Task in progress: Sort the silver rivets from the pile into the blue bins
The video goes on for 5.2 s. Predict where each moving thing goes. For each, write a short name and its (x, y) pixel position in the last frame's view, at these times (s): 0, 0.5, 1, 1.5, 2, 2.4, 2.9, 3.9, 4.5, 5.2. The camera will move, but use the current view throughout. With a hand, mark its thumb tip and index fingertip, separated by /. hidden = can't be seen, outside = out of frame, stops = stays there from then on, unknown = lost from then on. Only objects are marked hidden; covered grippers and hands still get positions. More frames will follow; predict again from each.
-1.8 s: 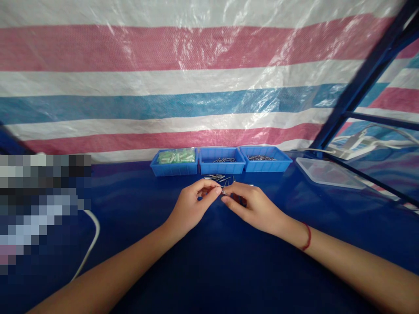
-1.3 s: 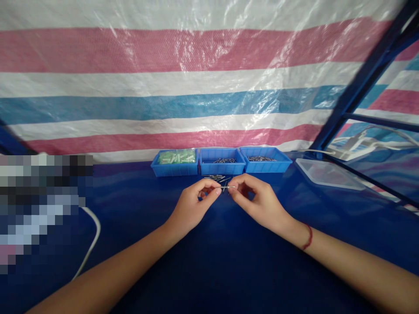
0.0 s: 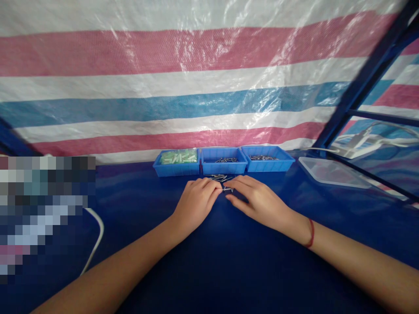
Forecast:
silver rivet: (227, 189) (226, 188) (225, 189) (227, 188) (264, 156) hidden hidden hidden hidden hidden
silver rivet: hidden hidden hidden hidden hidden (225, 187) (225, 190) (226, 190) (225, 190) (264, 157)
left hand: (220, 191)/(221, 192) (221, 189)/(222, 189) (219, 189)/(222, 189) (222, 192)/(224, 192) (230, 204)/(235, 193) (221, 194)/(224, 196) (216, 189)/(221, 183) (225, 193)/(226, 193) (222, 192)/(220, 191) (222, 196)/(227, 195)
right hand: (229, 197)/(222, 189) (229, 192)/(224, 192) (229, 191)/(226, 194) (233, 190)/(231, 192) (266, 155)/(266, 150) (257, 162)/(255, 156) (240, 181)/(234, 177) (229, 191)/(227, 190) (228, 193)/(225, 198) (270, 152)/(266, 158)

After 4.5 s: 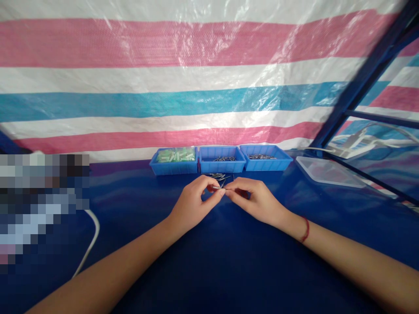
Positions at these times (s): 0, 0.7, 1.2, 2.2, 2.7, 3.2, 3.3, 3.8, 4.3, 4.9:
silver rivet: (223, 189) (263, 156) hidden hidden hidden hidden hidden hidden hidden hidden
silver rivet: hidden (225, 187) (221, 190) (225, 190) (224, 189) (228, 185) (230, 183) (270, 152) hidden hidden
left hand: (221, 191)/(218, 190) (220, 195)/(225, 195) (216, 194)/(222, 190) (221, 190)/(222, 190) (219, 189)/(220, 189) (220, 188)/(222, 190) (221, 189)/(223, 188) (221, 195)/(226, 193) (220, 193)/(222, 193) (219, 188)/(220, 189)
right hand: (227, 192)/(223, 197) (269, 151)/(265, 157) (229, 195)/(220, 189) (225, 193)/(222, 192) (226, 192)/(224, 193) (231, 187)/(231, 189) (234, 185)/(234, 187) (271, 152)/(272, 155) (246, 169)/(241, 165) (228, 188)/(225, 185)

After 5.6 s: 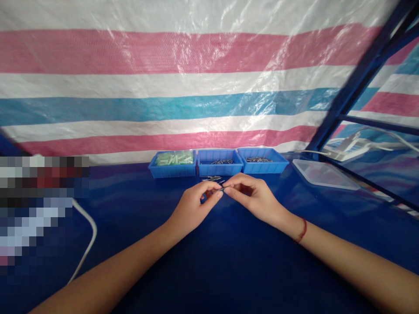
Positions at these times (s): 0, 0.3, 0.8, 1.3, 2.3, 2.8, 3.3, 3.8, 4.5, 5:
silver rivet: (221, 189) (219, 189) (255, 158) (264, 157) hidden hidden hidden hidden hidden hidden
silver rivet: hidden hidden hidden hidden (220, 190) (223, 194) (222, 195) (224, 187) (267, 155) hidden
left hand: (220, 194)/(222, 191) (217, 193)/(219, 191) (219, 194)/(221, 183) (216, 197)/(222, 195) (217, 192)/(219, 194) (218, 192)/(220, 190) (217, 192)/(219, 193) (216, 191)/(218, 190) (221, 194)/(225, 192) (236, 192)/(229, 192)
right hand: (226, 190)/(224, 188) (226, 189)/(224, 190) (257, 158)/(258, 161) (268, 156)/(271, 160) (226, 197)/(220, 188) (224, 200)/(222, 203) (224, 200)/(221, 202) (230, 191)/(228, 193) (270, 154)/(271, 157) (260, 160)/(260, 164)

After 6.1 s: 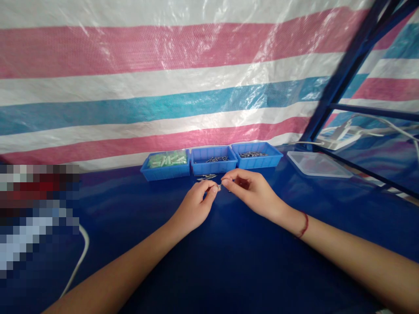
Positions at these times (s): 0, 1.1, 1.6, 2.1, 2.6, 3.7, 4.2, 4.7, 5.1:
silver rivet: (219, 186) (264, 145) (261, 148) hidden hidden hidden hidden hidden hidden
silver rivet: (239, 188) (239, 188) (239, 188) (243, 190) (225, 193) (213, 193) (233, 161) (262, 148) hidden
silver rivet: hidden (244, 189) (244, 189) (244, 189) (244, 189) (244, 189) (244, 189) (244, 189) (227, 192)
left hand: (216, 187)/(219, 192) (216, 186)/(218, 182) (222, 193)/(226, 190) (239, 191)/(236, 192) (218, 190)/(220, 194) (217, 191)/(216, 189) (218, 192)/(217, 188) (221, 197)/(223, 193) (223, 202)/(228, 201)
right hand: (224, 182)/(222, 183) (266, 148)/(269, 153) (262, 147)/(267, 154) (245, 166)/(242, 165) (225, 195)/(222, 190) (221, 189)/(221, 192) (236, 165)/(237, 173) (263, 148)/(264, 152) (264, 148)/(266, 152)

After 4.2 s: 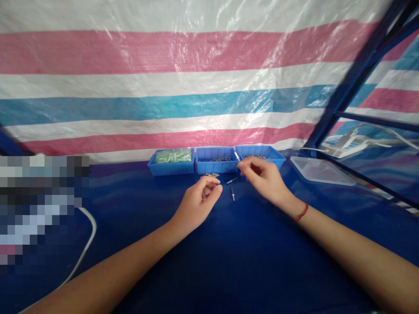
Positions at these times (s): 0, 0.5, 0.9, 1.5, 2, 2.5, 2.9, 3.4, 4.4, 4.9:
silver rivet: (238, 158) (265, 149) hidden hidden hidden hidden hidden hidden hidden hidden
silver rivet: (233, 194) (233, 194) (229, 190) (232, 192) (224, 190) (222, 184) (221, 183) (216, 185) (266, 146) hidden
left hand: (220, 188)/(220, 185) (223, 194)/(225, 191) (225, 199)/(230, 198) (234, 209)/(238, 201) (222, 194)/(225, 195) (219, 188)/(220, 188) (221, 188)/(223, 186) (217, 187)/(217, 187) (219, 190)/(220, 183) (226, 205)/(230, 203)
right hand: (239, 164)/(240, 172) (266, 150)/(268, 155) (267, 151)/(269, 155) (242, 166)/(245, 171) (232, 178)/(227, 176) (223, 186)/(223, 185) (223, 184)/(223, 187) (222, 186)/(221, 186) (264, 146)/(263, 149) (265, 154)/(263, 150)

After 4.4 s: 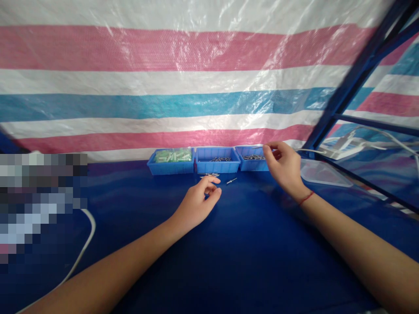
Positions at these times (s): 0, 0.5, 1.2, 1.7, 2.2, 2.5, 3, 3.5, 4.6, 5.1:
silver rivet: (232, 181) (232, 181) (229, 182) (223, 190) (222, 187) (222, 191) (227, 189) (228, 188) (222, 179) (223, 181)
left hand: (219, 190)/(220, 184) (226, 205)/(230, 204) (234, 203)/(233, 188) (223, 193)/(224, 190) (218, 191)/(223, 181) (219, 191)/(220, 191) (223, 188)/(226, 188) stops
right hand: (265, 147)/(263, 150) (265, 155)/(263, 151) (235, 175)/(232, 177) (232, 189)/(223, 183) (229, 190)/(220, 188) (227, 191)/(221, 192) (219, 197)/(222, 197) (221, 195)/(221, 200) (225, 183)/(223, 182) (227, 182)/(223, 183)

